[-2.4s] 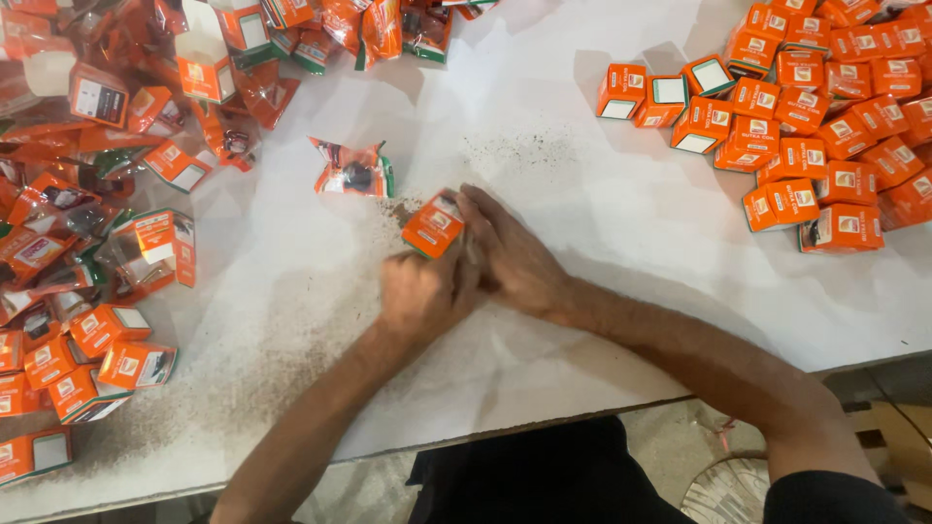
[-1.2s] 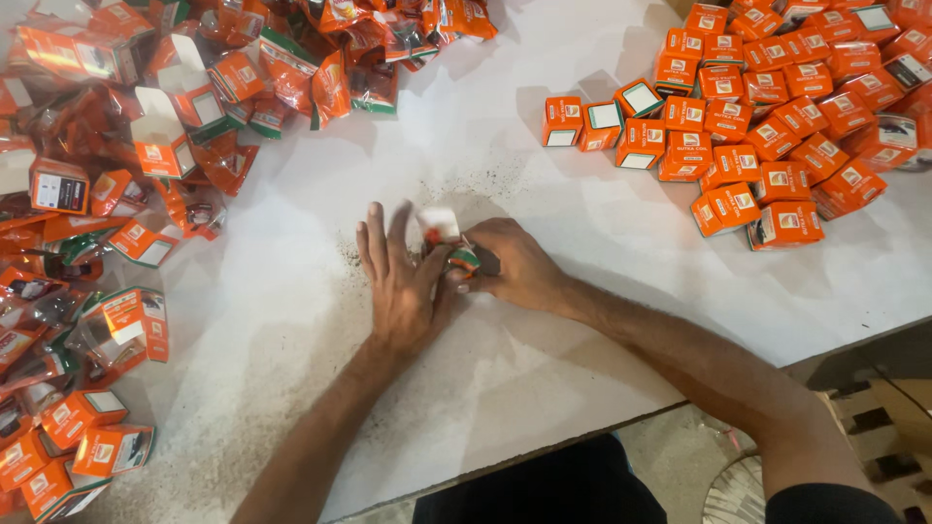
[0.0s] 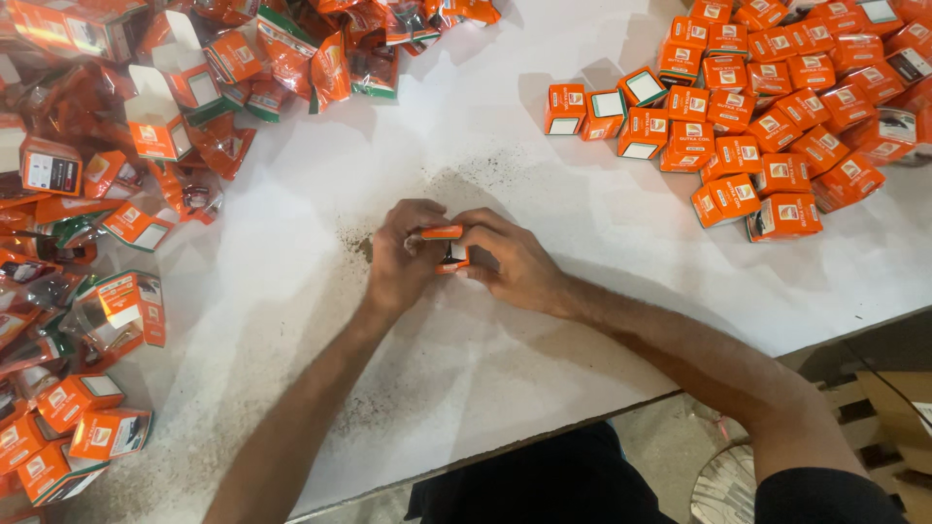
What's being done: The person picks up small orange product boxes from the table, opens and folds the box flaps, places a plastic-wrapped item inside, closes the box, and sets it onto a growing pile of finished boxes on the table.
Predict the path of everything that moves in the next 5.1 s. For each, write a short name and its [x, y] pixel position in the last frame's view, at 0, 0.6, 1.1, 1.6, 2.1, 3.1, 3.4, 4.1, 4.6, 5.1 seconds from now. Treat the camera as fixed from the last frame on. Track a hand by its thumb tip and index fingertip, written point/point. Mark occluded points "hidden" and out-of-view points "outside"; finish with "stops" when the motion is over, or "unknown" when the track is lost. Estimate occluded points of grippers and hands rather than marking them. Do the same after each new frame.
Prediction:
small orange box: [441, 249] [457, 247] [517, 160] [572, 52] stops
small orange box: [157, 124] [157, 124] [157, 124] [449, 215] [441, 240] [451, 255] [434, 247] [439, 248] [446, 252] [455, 254]
plastic-wrapped item: [191, 191] [191, 191] [191, 191] [191, 191] [262, 222] [450, 250] [429, 246] [438, 251] hidden hidden
left hand: [440, 237]/[445, 222] [454, 262]/[447, 249] [369, 226]/[355, 187] [430, 254]/[409, 209] [271, 224]/[261, 218] [442, 249]/[438, 242] [428, 244]/[400, 215] [415, 242]/[436, 238] [456, 271]/[452, 237] [456, 283]/[449, 267]
right hand: [461, 275]/[464, 249] [466, 270]/[473, 230] [508, 203]/[500, 150] [442, 259]/[449, 189] [449, 266]/[441, 218] [452, 283]/[451, 223] [453, 276]/[446, 219] [463, 276]/[450, 243] [460, 273]/[472, 236] [461, 276]/[466, 233]

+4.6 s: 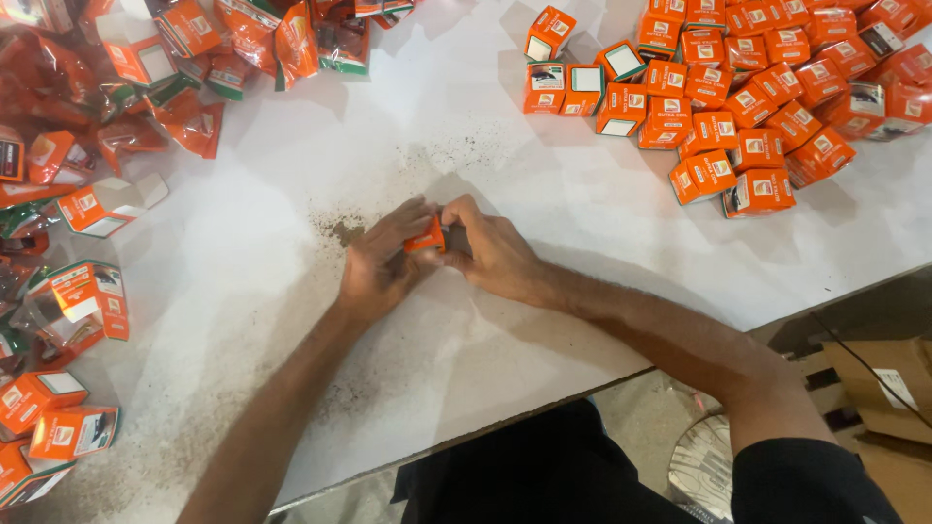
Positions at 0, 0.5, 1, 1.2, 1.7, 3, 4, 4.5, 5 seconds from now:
small orange box: [424, 236] [433, 238] [532, 104] [539, 99] stops
small orange box: [135, 47] [135, 47] [135, 47] [143, 37] [435, 200] [419, 224] [418, 231] [423, 235] [417, 229]
small orange box: hidden hidden hidden hidden [164, 123] [313, 129] stops
left hand: [434, 256]/[430, 221] [435, 268]/[428, 252] [256, 106]/[202, 57] [175, 47]/outside [236, 159]/[242, 105] [429, 247]/[419, 211] [401, 221]/[405, 224] [426, 254]/[418, 228] [417, 261]/[414, 243]
right hand: [440, 257]/[451, 219] [440, 261]/[445, 216] [478, 183]/[498, 112] [453, 217]/[458, 150] [432, 233]/[442, 172] [436, 258]/[420, 208] [440, 257]/[420, 222] [440, 251]/[439, 213] [439, 258]/[425, 240]

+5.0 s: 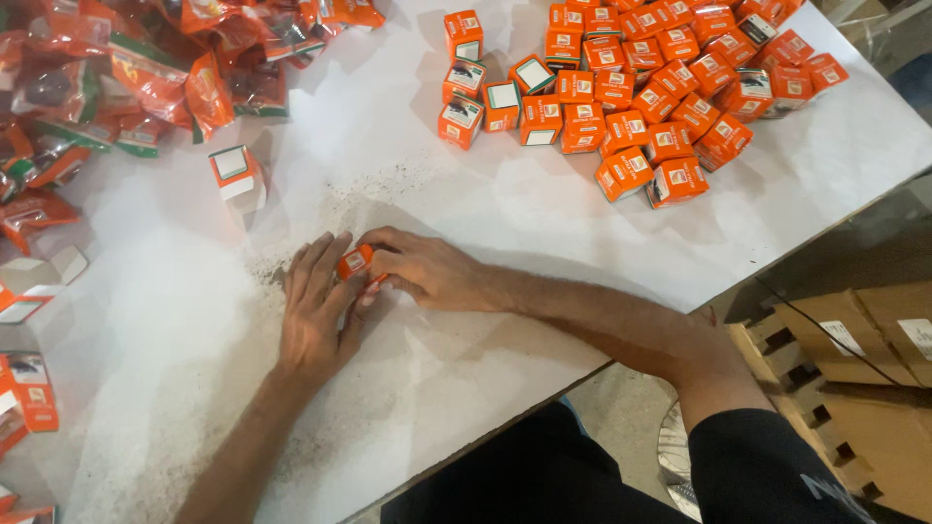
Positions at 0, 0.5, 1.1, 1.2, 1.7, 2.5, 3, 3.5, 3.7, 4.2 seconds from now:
small orange box: [357, 263] [519, 16] stops
small orange box: [237, 179] [357, 198] [386, 236] [385, 235] [376, 233] [375, 246] [377, 248] [383, 252] [392, 256] [437, 127]
plastic-wrapped item: hidden hidden [251, 140] [271, 179] [382, 250] [375, 246] [380, 253] hidden hidden hidden
left hand: [365, 294]/[358, 277] [357, 222]/[346, 166] [262, 163]/[252, 123] [268, 202]/[260, 171] [388, 268]/[362, 237] [373, 238]/[360, 248] [369, 241]/[366, 238] [382, 265]/[375, 243] [397, 271]/[385, 256] [77, 283]/[18, 230]
right hand: [388, 286]/[370, 271] [395, 239]/[398, 163] [403, 260]/[384, 214] [399, 262]/[387, 215] [400, 276]/[387, 231] [397, 275]/[387, 224] [400, 277]/[380, 246] [393, 272]/[403, 230] [395, 275]/[394, 241] [413, 196]/[424, 133]

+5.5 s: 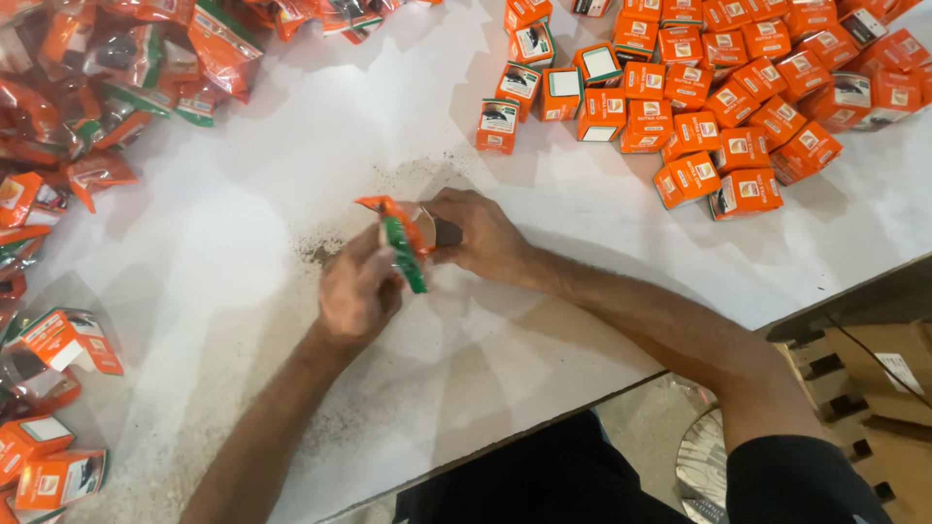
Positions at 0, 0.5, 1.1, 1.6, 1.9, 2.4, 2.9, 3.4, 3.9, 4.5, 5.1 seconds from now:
small orange box: [419, 230] [410, 229] [408, 231] [416, 235] [423, 230] [472, 146] [520, 110] stops
small orange box: hidden hidden hidden hidden hidden hidden hidden hidden hidden [81, 77] [484, 139]
small orange box: hidden hidden hidden hidden hidden hidden hidden hidden hidden outside [432, 80]
left hand: [395, 253]/[382, 230] [414, 229]/[396, 205] [384, 218]/[403, 220] [428, 257]/[417, 224] [417, 254]/[417, 236] [351, 280]/[341, 245] [154, 377]/[37, 389] outside outside [121, 102]/[15, 38] outside
right hand: [425, 264]/[415, 209] [428, 262]/[418, 213] [432, 253]/[415, 218] [431, 251]/[440, 206] [428, 254]/[437, 208] [476, 161]/[471, 119] [447, 195]/[441, 140] [464, 202]/[458, 149] [484, 219]/[477, 168] [478, 210]/[462, 165] [484, 223]/[470, 184]

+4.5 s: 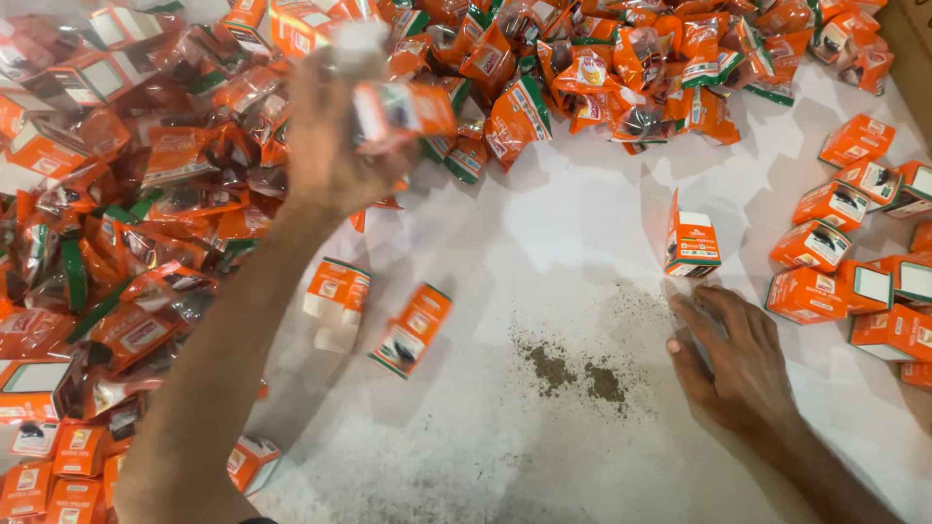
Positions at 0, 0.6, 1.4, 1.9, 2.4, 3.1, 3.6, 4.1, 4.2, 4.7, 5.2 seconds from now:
small orange box: [412, 329] [412, 329] [412, 329] [412, 329] [576, 443] [627, 362] [610, 433] [701, 434] [688, 440] [658, 449] [654, 442]
small orange box: hidden [426, 222] [426, 222] [501, 285] [635, 283] stops
small orange box: [405, 114] [771, 318] stops
small orange box: [354, 51] [718, 227] stops
small orange box: hidden [321, 64] [464, 232] [522, 209] [698, 266] stops
small orange box: hidden hidden [472, 157] [447, 138] [460, 161] hidden hidden hidden hidden hidden hidden
plastic-wrapped item: hidden hidden hidden hidden hidden [439, 274] [458, 290] [497, 337] [523, 366] [620, 430] [616, 414]
bunch of plastic-wrapped items: hidden hidden hidden hidden [327, 123] [460, 198] [453, 237] stops
left hand: [408, 135]/[365, 61] [307, 1]/outside [409, 192]/[397, 139] [478, 182]/[430, 154] [314, 124]/[234, 82] [447, 225]/[427, 192] [460, 313]/[474, 263] [520, 352]/[508, 316] [546, 385]/[538, 341] [618, 450]/[628, 427] [616, 417]/[614, 401]
right hand: [676, 347]/[678, 297] [675, 361]/[676, 317] [656, 335]/[666, 293] [534, 457]/[523, 404] [529, 442]/[512, 405] [572, 360]/[607, 295] [590, 422]/[566, 398] [639, 444]/[654, 394] [634, 439]/[643, 397] [615, 451]/[637, 398] [615, 451]/[653, 397]

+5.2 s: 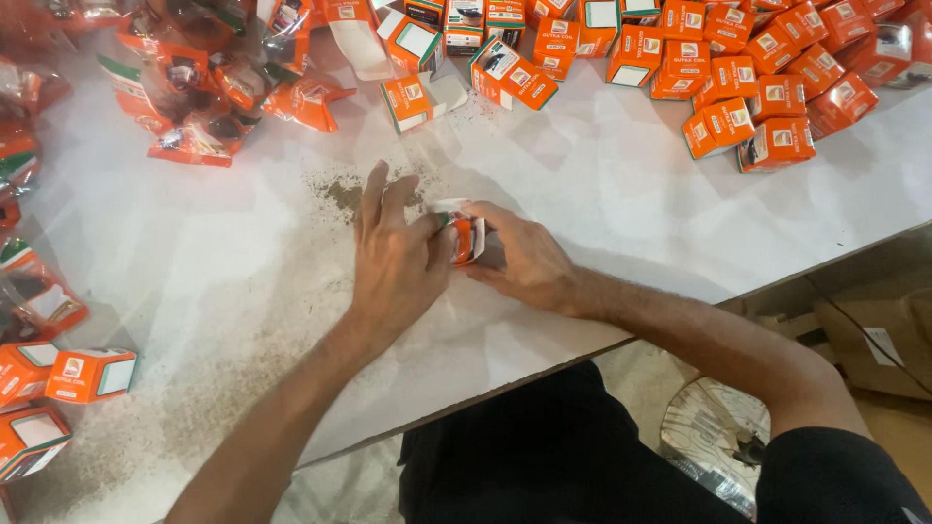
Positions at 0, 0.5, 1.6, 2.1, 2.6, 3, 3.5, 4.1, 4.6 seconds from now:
small orange box: [462, 236] [447, 230] [457, 247] [607, 86] stops
small orange box: [414, 102] [414, 102] [414, 102] [424, 106] [442, 218] [444, 227] [444, 212] [439, 228] [450, 237]
plastic-wrapped item: [457, 239] [440, 231] hidden hidden hidden hidden hidden hidden hidden
plastic-wrapped item: [307, 103] [307, 103] [307, 103] [307, 103] [320, 95] [398, 242] [452, 224] [437, 232] hidden
left hand: [446, 236]/[440, 222] [442, 223]/[430, 214] [457, 268]/[455, 255] [421, 129]/[416, 80] [302, 132]/[328, 91] [411, 233]/[374, 229] [448, 238]/[434, 231] [412, 233]/[433, 212] [452, 266]/[445, 233]
right hand: [465, 271]/[469, 205] [471, 263]/[455, 218] [475, 270]/[462, 243] [476, 246]/[483, 191] [458, 247]/[456, 191] [466, 257]/[457, 207] [458, 261]/[452, 204] [464, 265]/[445, 220] [463, 259]/[468, 205]

